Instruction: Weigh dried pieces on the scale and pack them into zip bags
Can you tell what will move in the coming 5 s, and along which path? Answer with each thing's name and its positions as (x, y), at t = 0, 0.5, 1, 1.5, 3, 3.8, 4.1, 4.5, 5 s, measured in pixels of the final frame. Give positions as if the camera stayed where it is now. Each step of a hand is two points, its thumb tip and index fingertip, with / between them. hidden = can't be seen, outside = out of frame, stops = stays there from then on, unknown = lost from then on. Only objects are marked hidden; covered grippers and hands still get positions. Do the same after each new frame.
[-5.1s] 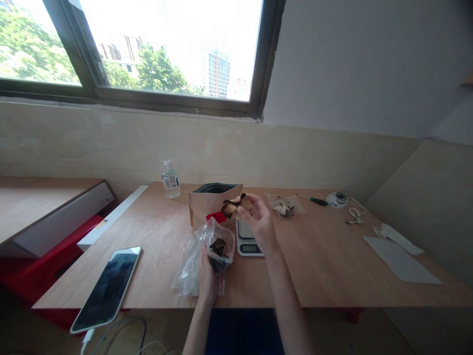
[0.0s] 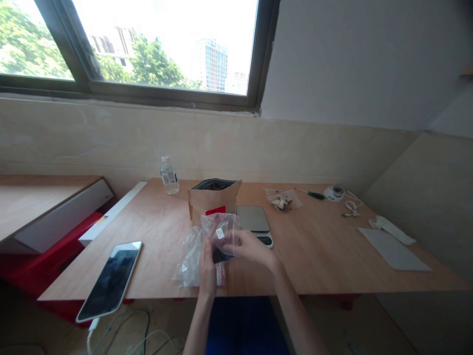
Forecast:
clear zip bag with red seal: (221, 238) (220, 240) (222, 243) (219, 240) (207, 238) (210, 236) (210, 246) (202, 252) (202, 252)
left hand: (208, 239)/(214, 229) (208, 240)/(215, 226) (212, 242)/(217, 230) (209, 241)/(213, 227) (192, 240)/(197, 234) (199, 241)/(202, 236) (196, 242)/(198, 239) (186, 245)/(177, 239) (205, 255)/(208, 242)
right hand: (221, 247)/(218, 245) (220, 247)/(214, 253) (218, 262)/(213, 255) (220, 251)/(217, 247) (208, 194)/(207, 200) (218, 222)/(219, 221) (214, 243)/(216, 242) (273, 210)/(273, 205) (287, 210)/(284, 210)

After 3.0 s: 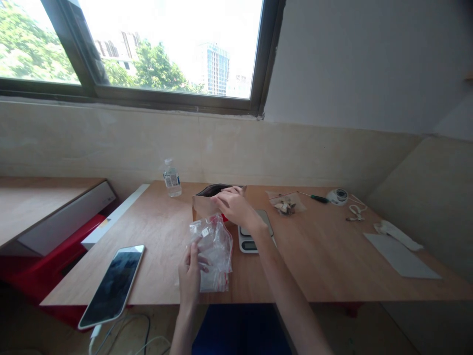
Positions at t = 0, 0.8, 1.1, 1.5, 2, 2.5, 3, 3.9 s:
clear zip bag with red seal: (211, 244) (215, 242) (214, 252) (207, 258) stops
clear zip bag with red seal: (286, 202) (286, 202) (286, 202) (286, 202) (285, 204) (289, 267) (261, 287) (241, 252)
cream and brown dried piece: hidden hidden hidden hidden hidden (287, 261) (259, 272) (234, 247)
flat blackish dried slice: hidden hidden hidden hidden hidden (292, 278) (258, 294) hidden
left hand: (196, 245)/(200, 238) (203, 247)/(206, 241) (200, 247)/(201, 244) (190, 250)/(181, 244) (208, 260)/(211, 246) (213, 252)/(213, 240) (252, 272)/(245, 286) (248, 261)/(250, 267)
right hand: (213, 198)/(212, 204) (223, 226)/(223, 225) (219, 249)/(220, 247) (277, 214)/(276, 208) (291, 214)/(288, 214) (309, 250)/(307, 248) (279, 248)/(283, 244) (246, 265)/(244, 262)

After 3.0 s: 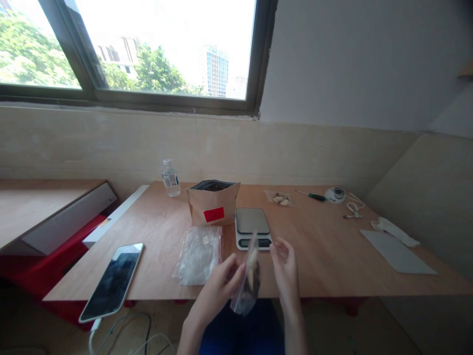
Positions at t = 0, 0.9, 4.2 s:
clear zip bag with red seal: (248, 276) (229, 244) hidden
cream and brown dried piece: (252, 266) (228, 243) (216, 222)
left hand: (245, 266)/(239, 280) (241, 256)/(243, 262) unknown
right hand: (273, 244)/(278, 241) (239, 260)/(238, 257) (211, 227)/(213, 211)

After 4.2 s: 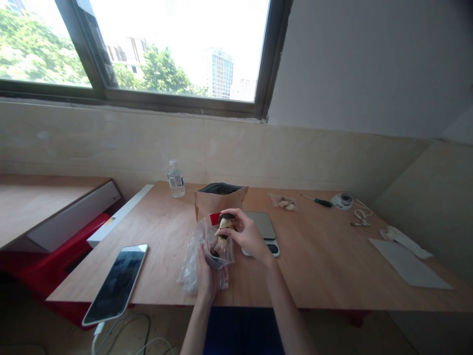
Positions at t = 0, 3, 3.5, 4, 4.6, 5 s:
clear zip bag with red seal: hidden (217, 254) (223, 252) (230, 250) (254, 255) (249, 261)
flat blackish dried slice: hidden (216, 263) (229, 189) hidden hidden hidden
right hand: (220, 232)/(221, 214) (221, 260)/(214, 264) (235, 189)/(230, 188) (237, 244)/(238, 225) (260, 242)/(251, 237) (256, 245)/(250, 238)

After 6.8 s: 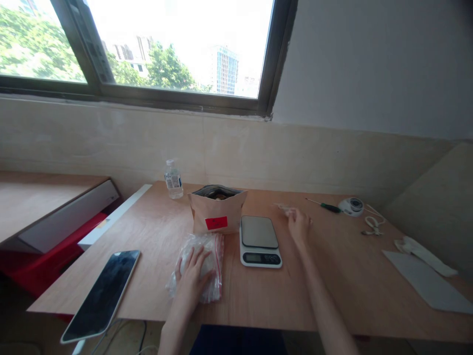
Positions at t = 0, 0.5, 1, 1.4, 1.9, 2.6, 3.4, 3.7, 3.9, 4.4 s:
clear zip bag with red seal: (287, 210) (268, 303) (249, 308) (232, 268) (233, 267) (236, 270) (278, 283) (240, 270) (224, 258) (218, 257)
tan dried chunk: (276, 258) (267, 293) hidden hidden hidden hidden (264, 269) (238, 262) (225, 254) (223, 259)
pale cream dried slice: (286, 265) (279, 304) hidden hidden hidden hidden hidden (224, 267) (213, 260) (213, 264)
left hand: (207, 270)/(211, 254) (246, 283)/(250, 280) (246, 281)/(240, 295) (237, 270)/(235, 280) (239, 272)/(236, 283) (239, 276)/(237, 289) (231, 271)/(242, 268) (225, 268)/(231, 259) (216, 261)/(217, 248) (212, 261)/(216, 247)
right hand: (292, 213)/(289, 211) (290, 261)/(281, 261) (263, 265)/(271, 254) (240, 280)/(235, 278) (244, 275)/(238, 282) (245, 276)/(241, 282) (295, 267)/(290, 269) (262, 257)/(262, 257) (247, 249)/(243, 245) (217, 264)/(211, 249)

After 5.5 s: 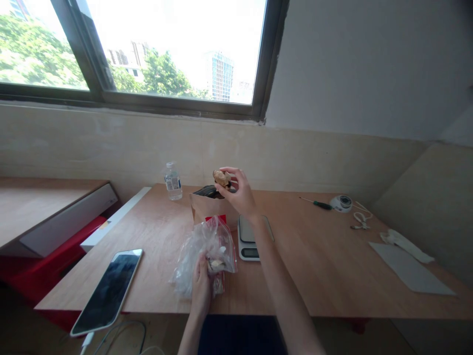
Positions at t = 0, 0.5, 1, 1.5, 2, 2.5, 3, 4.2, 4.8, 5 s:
clear zip bag with red seal: (218, 247) (217, 247) (216, 243) (219, 242) (224, 245) (219, 241) (202, 237) (211, 248) (209, 271) (206, 273)
tan dried chunk: (222, 178) (217, 195) (218, 196) (218, 196) (218, 196) (218, 196) (218, 196) hidden hidden hidden
pale cream dried slice: (216, 265) (217, 265) (215, 262) (211, 256) (215, 253) (211, 249) (229, 227) (221, 198) stops
left hand: (204, 257)/(212, 252) (204, 254)/(212, 250) (203, 257)/(209, 246) (215, 259)/(206, 241) (215, 258)/(214, 247) (209, 256)/(208, 254) (192, 253)/(190, 250) (195, 259)/(198, 251) (202, 253)/(203, 252) (198, 248)/(200, 248)
right hand: (216, 186)/(220, 172) (205, 204)/(208, 195) (231, 190)/(221, 193) (218, 249)/(215, 244) (220, 261)/(216, 250) (217, 255)/(213, 251) (237, 218)/(230, 228) (225, 228)/(225, 220) (222, 242)/(220, 245) (214, 258)/(217, 255)

